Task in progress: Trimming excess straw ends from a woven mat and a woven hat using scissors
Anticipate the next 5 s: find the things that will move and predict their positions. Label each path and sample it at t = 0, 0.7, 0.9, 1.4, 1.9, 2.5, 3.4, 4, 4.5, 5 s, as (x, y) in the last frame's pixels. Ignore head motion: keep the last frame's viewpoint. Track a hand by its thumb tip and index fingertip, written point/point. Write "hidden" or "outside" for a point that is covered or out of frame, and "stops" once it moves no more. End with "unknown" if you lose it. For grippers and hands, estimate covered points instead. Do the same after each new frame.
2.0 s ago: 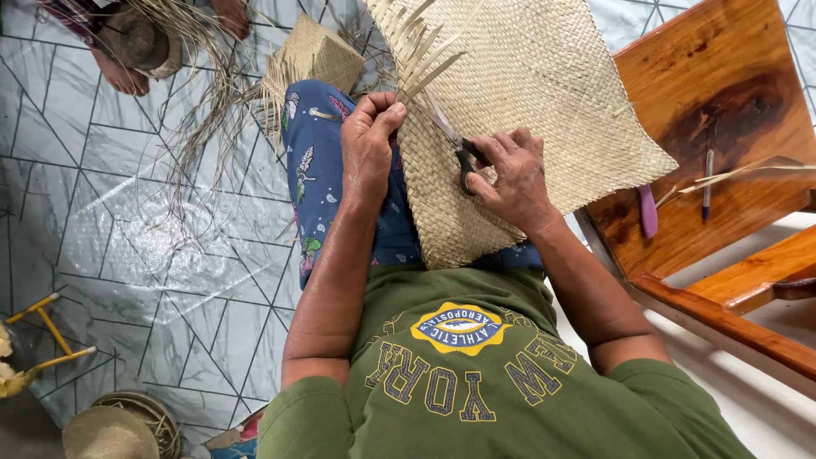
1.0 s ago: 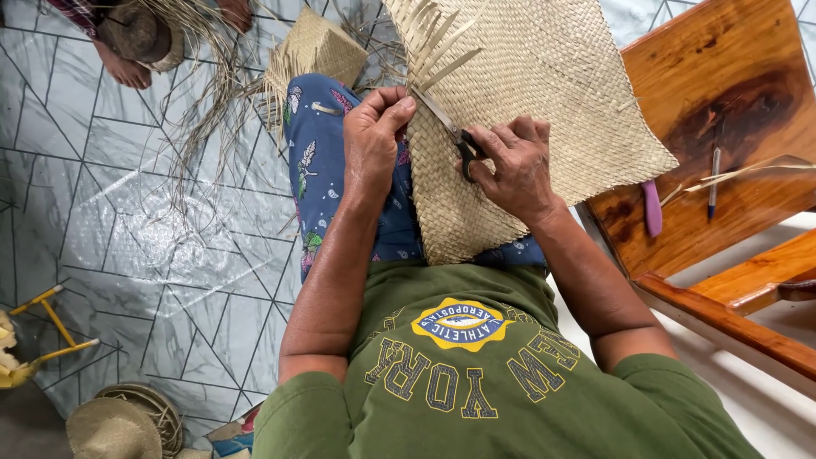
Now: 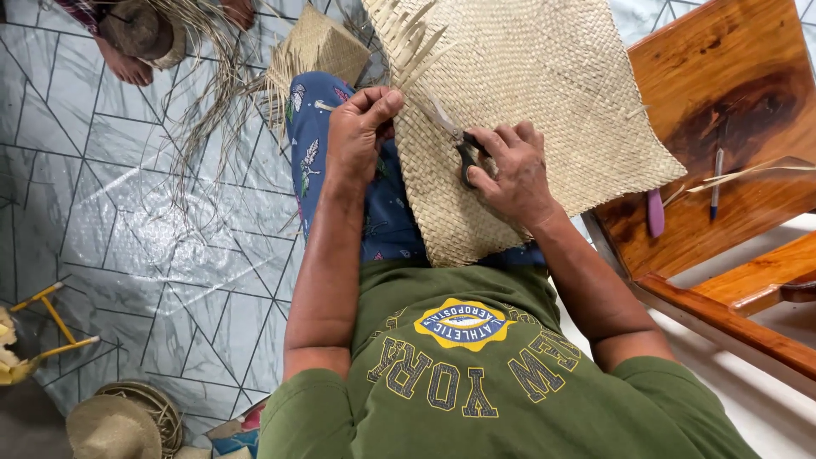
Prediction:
left hand: (395, 98)/(394, 98) (403, 96)/(400, 105) (403, 94)/(400, 104) (410, 104)/(408, 101) (411, 101)/(406, 98) (406, 95)/(403, 91) (395, 80)/(395, 69) (379, 84)/(388, 87) (389, 86)/(395, 87) (397, 86)/(401, 84)
right hand: (471, 168)/(470, 131) (469, 160)/(470, 127) (474, 158)/(474, 126) (464, 149)/(471, 121) (463, 151)/(476, 127) (465, 144)/(470, 118) (453, 168)/(449, 144) (465, 150)/(467, 122) (467, 141)/(468, 110) (467, 144)/(470, 120)

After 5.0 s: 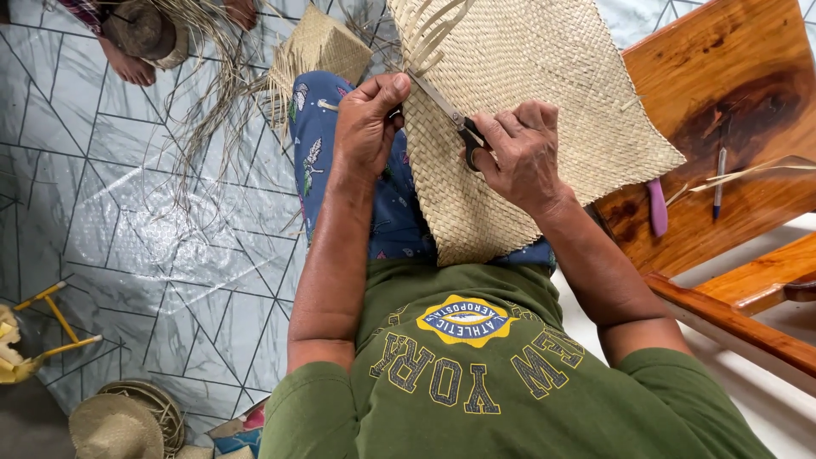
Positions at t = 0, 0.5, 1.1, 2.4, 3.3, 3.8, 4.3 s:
black-handled scissors: (460, 121) (461, 125) (457, 119) (454, 132) (459, 111) (463, 123) (457, 102)
right hand: (469, 143)/(473, 119) (473, 154)/(473, 118) (466, 145)/(463, 112) (459, 167)/(458, 133) (472, 133)/(470, 102) (472, 155)/(473, 118) (471, 123)/(469, 88)

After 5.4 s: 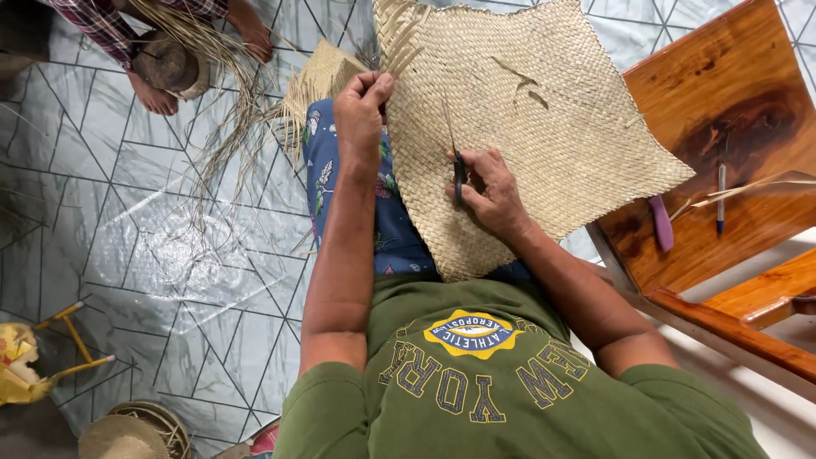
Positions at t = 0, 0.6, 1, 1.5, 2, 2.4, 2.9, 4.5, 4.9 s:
woven straw mat: (516, 130) (514, 124) (515, 125) (516, 125) (470, 118) (484, 119) (484, 105) (475, 131) (487, 114)
black-handled scissors: (455, 156) (469, 127) (467, 116) (459, 118) (670, 100) (706, 212) (677, 220) hidden (483, 133)
purple-handled knife: (660, 217) (660, 217) (660, 217) (660, 217) (660, 217) (660, 217) (681, 192) hidden hidden
left hand: (386, 78)/(389, 80) (403, 104)/(405, 99) (416, 106)/(414, 101) (416, 104)/(417, 96) (347, 96)/(345, 95) (366, 115)/(363, 118) (362, 120)/(362, 129) (370, 144)/(374, 146) (379, 121)/(379, 125)
right hand: (450, 189)/(449, 155) (482, 143)/(477, 113) (477, 132)/(478, 102) (470, 136)/(471, 107) (642, 121)/(658, 102) (688, 230)/(707, 223) (668, 241)/(688, 230) unknown

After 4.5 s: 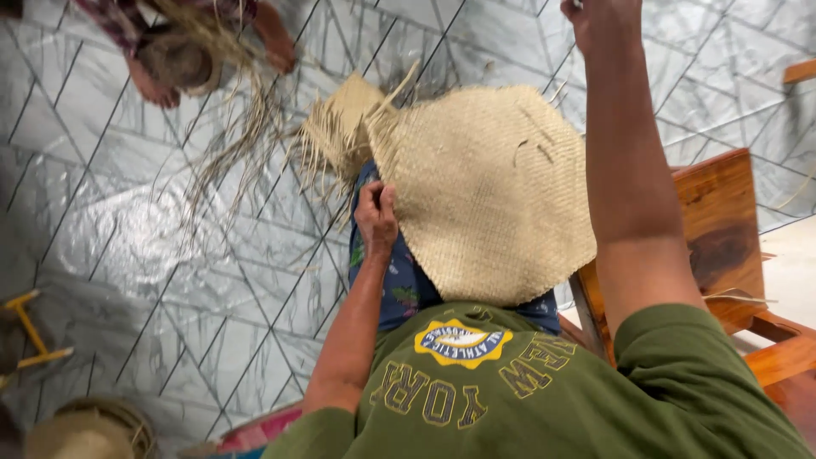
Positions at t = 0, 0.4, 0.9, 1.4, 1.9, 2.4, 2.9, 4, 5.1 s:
woven straw mat: (485, 189) (498, 179) (528, 183) (530, 176) (529, 176) (530, 175) (530, 178) (535, 186) (523, 185)
black-handled scissors: hidden (497, 199) (502, 201) (514, 195) (520, 189) (523, 186) (517, 186) (503, 184) (490, 176)
left hand: (382, 187)/(385, 189) (397, 171)/(396, 175) (448, 179)/(444, 179) (455, 186)/(449, 184) (460, 186)/(455, 184) (467, 185)/(462, 183) (475, 183)/(469, 183) (477, 171)/(471, 166) (456, 162)/(457, 166)

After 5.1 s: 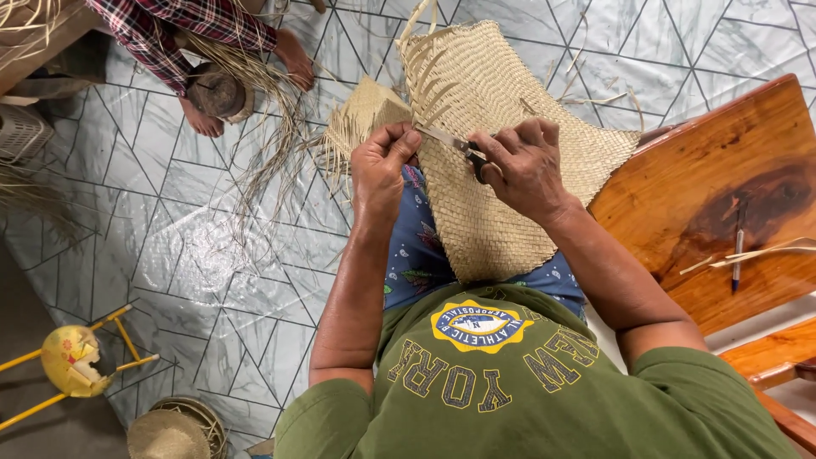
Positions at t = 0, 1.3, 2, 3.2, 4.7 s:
woven straw mat: (497, 150) (498, 146) (481, 147) (489, 150) (480, 158)
black-handled scissors: (462, 145) (459, 141) (469, 134) (460, 164) (476, 138)
left hand: (416, 133)/(419, 137) (405, 126)/(411, 130) (412, 127)/(414, 130) (427, 123)/(418, 102) (416, 131)/(412, 136)
right hand: (482, 161)/(472, 135) (475, 163)/(467, 131) (483, 148)/(475, 120) (444, 200)/(446, 160) (490, 153)/(485, 119)

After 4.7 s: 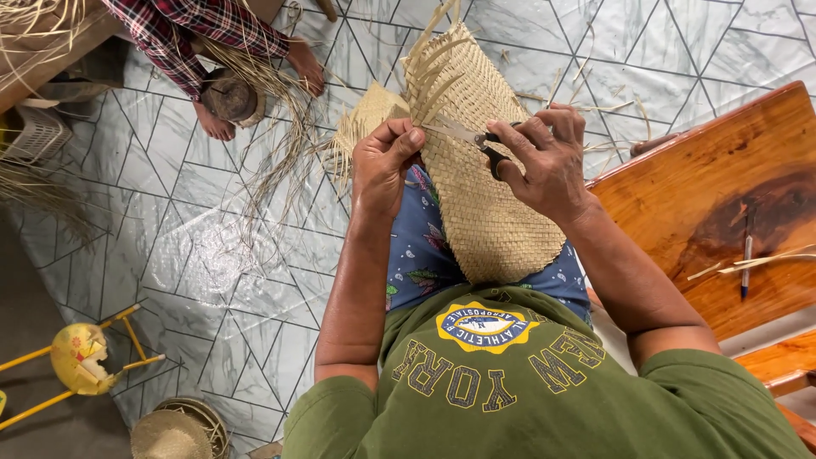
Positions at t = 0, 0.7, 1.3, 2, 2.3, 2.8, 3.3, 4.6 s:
black-handled scissors: (481, 140) (485, 145) (474, 144) (470, 145) (470, 138) (464, 140) (477, 138) (463, 132)
left hand: (421, 132)/(417, 137) (423, 137)/(416, 139) (435, 137)/(427, 138) (419, 132)/(416, 134) (430, 134)/(425, 137) (436, 134)/(430, 138) (423, 131)/(413, 115) (426, 130)/(422, 125)
right hand: (494, 155)/(489, 121) (503, 156)/(493, 124) (492, 156)/(482, 125) (483, 159)/(478, 129) (487, 148)/(481, 120) (487, 152)/(477, 121) (480, 158)/(481, 131) (481, 144)/(472, 111)

